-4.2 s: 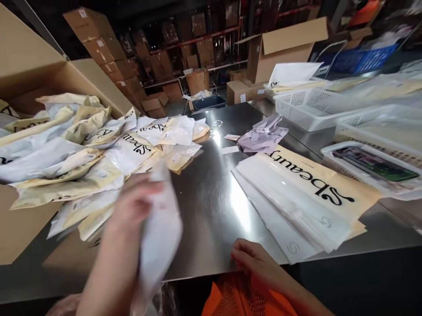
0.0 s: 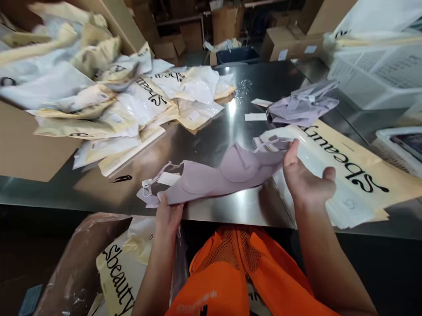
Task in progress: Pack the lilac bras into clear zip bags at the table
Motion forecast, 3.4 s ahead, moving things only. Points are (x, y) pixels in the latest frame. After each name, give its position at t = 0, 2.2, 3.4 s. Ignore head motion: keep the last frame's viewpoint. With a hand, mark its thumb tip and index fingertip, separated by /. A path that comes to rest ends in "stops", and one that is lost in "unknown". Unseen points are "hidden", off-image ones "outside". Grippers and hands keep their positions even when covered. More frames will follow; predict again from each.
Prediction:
lilac bra with tags: (218, 174) (234, 181) (277, 244)
left hand: (163, 193)/(168, 184) (209, 199)/(199, 195) (313, 178)/(312, 183)
right hand: (332, 160)/(312, 147) (278, 186)/(274, 158) (322, 297)/(284, 267)

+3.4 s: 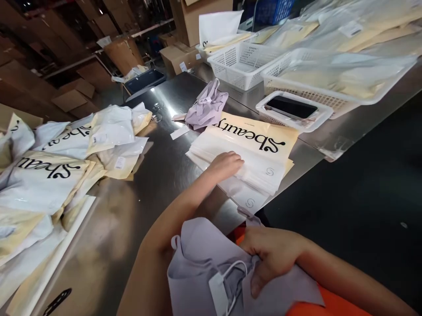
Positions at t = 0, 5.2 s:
clear and cream zip bag: (237, 171) (177, 205)
left hand: (235, 166)/(238, 168) (182, 241)/(185, 211)

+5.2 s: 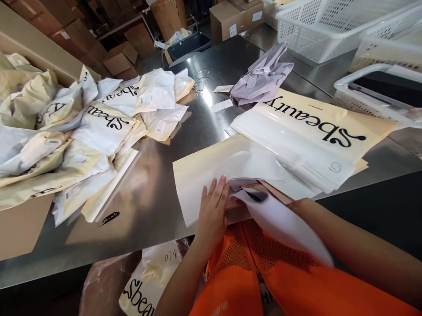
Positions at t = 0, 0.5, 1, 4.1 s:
clear and cream zip bag: (218, 174) (232, 176) (216, 172) hidden
left hand: (215, 207)/(229, 180) (245, 216)/(258, 194) (217, 200)/(225, 167) (174, 210)/(178, 208)

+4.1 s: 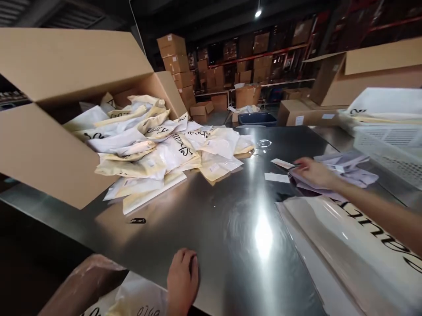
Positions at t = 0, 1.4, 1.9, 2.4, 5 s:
cream and clear Sbeauty bag: hidden (205, 231) (248, 233) (257, 229) (234, 248)
lilac bra with tags: hidden (205, 239) (230, 237) (257, 235) (241, 252)
left hand: (192, 256)/(195, 255) (237, 277)/(233, 279) unknown

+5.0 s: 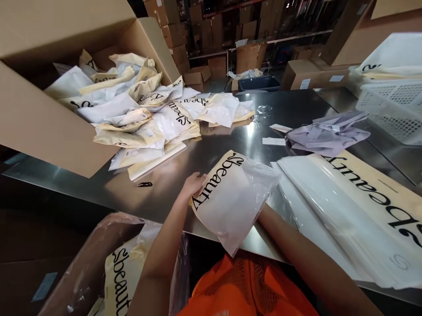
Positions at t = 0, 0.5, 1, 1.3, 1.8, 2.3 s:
cream and clear Sbeauty bag: (232, 197) (201, 190) (230, 209) (244, 221) stops
lilac bra with tags: (237, 202) (239, 203) (241, 203) (242, 204) (245, 202) (246, 200)
left hand: (208, 174)/(203, 173) (181, 177)/(181, 177) (231, 214)/(230, 214) (240, 259)/(240, 256) (216, 193)/(218, 193) (190, 209)/(179, 199)

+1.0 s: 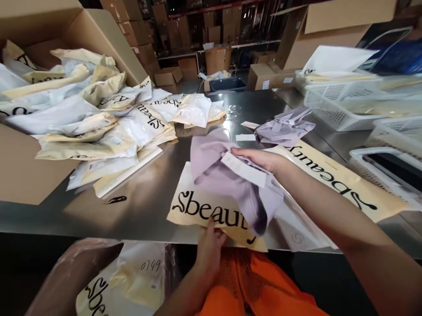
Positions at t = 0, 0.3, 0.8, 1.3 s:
cream and clear Sbeauty bag: (211, 209) (226, 219) stops
left hand: (214, 214)/(213, 213) (226, 257)/(226, 253) (197, 194)/(199, 194) (172, 216)/(159, 208)

